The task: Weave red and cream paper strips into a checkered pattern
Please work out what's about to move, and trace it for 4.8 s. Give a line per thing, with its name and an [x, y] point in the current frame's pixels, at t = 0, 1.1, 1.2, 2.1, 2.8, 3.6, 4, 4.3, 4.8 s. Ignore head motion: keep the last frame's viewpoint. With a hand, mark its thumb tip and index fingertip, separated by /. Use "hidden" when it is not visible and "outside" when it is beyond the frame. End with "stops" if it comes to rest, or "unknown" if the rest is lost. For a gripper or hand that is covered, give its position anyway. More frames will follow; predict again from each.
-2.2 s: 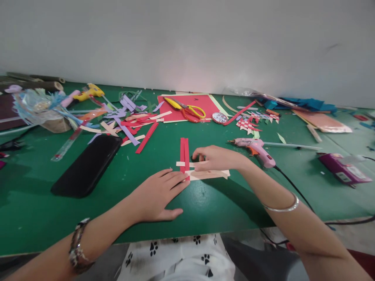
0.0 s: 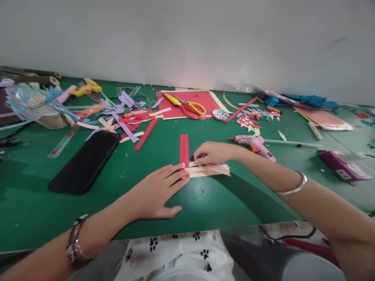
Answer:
left hand: [180, 207]/[188, 181] [179, 210]/[188, 182] [179, 209]/[188, 181] [179, 209]/[188, 181] [181, 213]/[189, 181] [173, 219]/[187, 179] [178, 218]/[188, 178] [183, 218]/[190, 178] [175, 217]/[186, 179]
right hand: [194, 164]/[200, 170] [201, 166]/[211, 167] [204, 165]/[213, 168] [218, 162]/[212, 164] [201, 198]/[196, 169] [206, 193]/[199, 170] [210, 185]/[204, 172] [207, 175]/[200, 171] [203, 181]/[196, 173]

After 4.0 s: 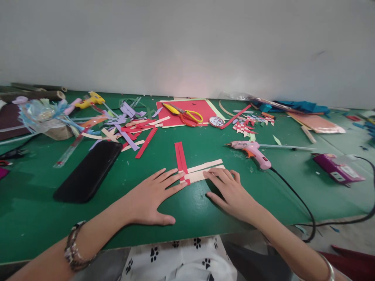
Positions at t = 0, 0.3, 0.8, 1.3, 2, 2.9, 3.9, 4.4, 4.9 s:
left hand: [178, 224]/[188, 184] [183, 223]/[189, 184] [175, 223]/[185, 185] [176, 221]/[186, 181] [174, 221]/[186, 183] [173, 216]/[181, 174] [175, 211]/[181, 174] [175, 209]/[180, 173] unknown
right hand: [208, 190]/[203, 177] [206, 180]/[199, 177] [202, 187]/[195, 179] [201, 191]/[193, 178] [195, 191]/[188, 170] [188, 187]/[185, 167] [188, 188]/[182, 173] stops

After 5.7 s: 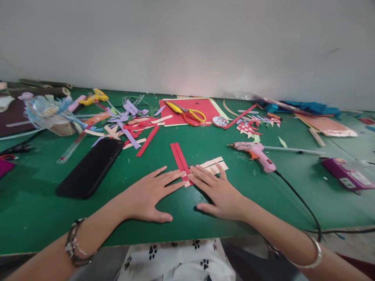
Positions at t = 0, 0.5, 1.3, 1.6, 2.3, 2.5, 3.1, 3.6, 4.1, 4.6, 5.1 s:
folded red paper strip: [148, 141] [148, 141] [148, 141] [148, 141] [148, 141] [148, 141] [151, 136] [157, 138] [208, 152] [217, 167] [203, 155]
right hand: [195, 206]/[187, 177] [197, 209]/[187, 178] [201, 206]/[189, 186] [201, 199]/[189, 186] [203, 197]/[189, 180] [204, 195]/[192, 179] [220, 179]/[211, 175] [220, 178]/[212, 178] [221, 168]/[201, 155] [201, 160]/[195, 177] [191, 171]/[200, 182]

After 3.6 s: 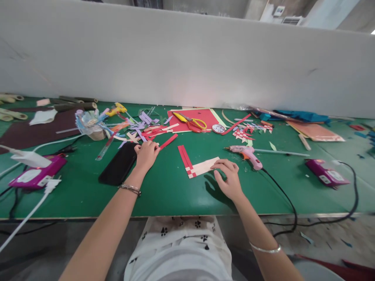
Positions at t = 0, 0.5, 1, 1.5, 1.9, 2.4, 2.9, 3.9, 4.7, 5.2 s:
red and cream paper weave: [193, 169] [193, 169] [193, 169] [193, 169] [193, 169] [193, 169] [190, 162] [180, 167] [186, 171] [186, 171]
folded red paper strip: [168, 142] [206, 151] [213, 161] [203, 152] [199, 146] [218, 151] [231, 148] [215, 157] [225, 180] [222, 185]
left hand: [158, 148]/[158, 150] [199, 167]/[198, 170] [202, 171]/[199, 151] [201, 149]/[201, 151] [195, 145]/[193, 144] [191, 179]/[190, 162] [181, 166]/[180, 160] [176, 160]/[180, 151] [193, 181]/[192, 179] [194, 177]/[193, 177]
right hand: [216, 171]/[210, 172] [215, 161]/[202, 154] [202, 156]/[197, 169] [195, 164]/[201, 171] [201, 147]/[202, 150] [214, 146]/[218, 155] [234, 145]/[234, 156] [215, 155]/[217, 166] [227, 178]/[227, 188] [228, 181]/[224, 187]

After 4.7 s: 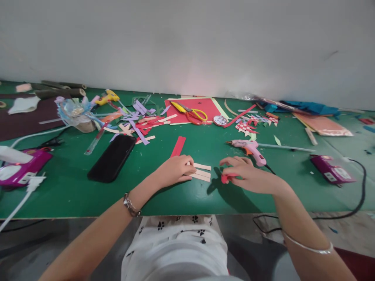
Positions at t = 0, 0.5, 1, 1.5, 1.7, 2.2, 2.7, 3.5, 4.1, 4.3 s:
folded red paper strip: [226, 178] [222, 182] [224, 175] [219, 178] [219, 178] [214, 175] [215, 174] [212, 174] stops
left hand: [190, 177]/[190, 175] [192, 174]/[191, 174] [193, 175]/[192, 174] [207, 177]/[194, 174] [206, 174]/[194, 173] [196, 170]/[192, 174] [193, 176]/[190, 177] [194, 172]/[192, 175] stops
right hand: [228, 177]/[227, 187] [229, 178]/[224, 185] [224, 180]/[220, 184] [219, 186]/[215, 186] [217, 188]/[213, 186] [214, 181]/[206, 179] [219, 181]/[210, 179] [217, 185]/[207, 181] [216, 187]/[207, 184] [215, 188]/[206, 187]

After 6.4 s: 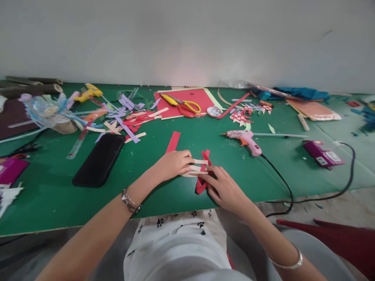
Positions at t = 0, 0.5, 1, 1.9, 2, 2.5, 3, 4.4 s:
right hand: [210, 185]/[196, 176] [210, 184]/[197, 176] [211, 184]/[203, 181] [210, 183]/[205, 180] [211, 183]/[205, 179] [210, 184]/[206, 179] [210, 184]/[205, 176] [214, 178]/[200, 170]

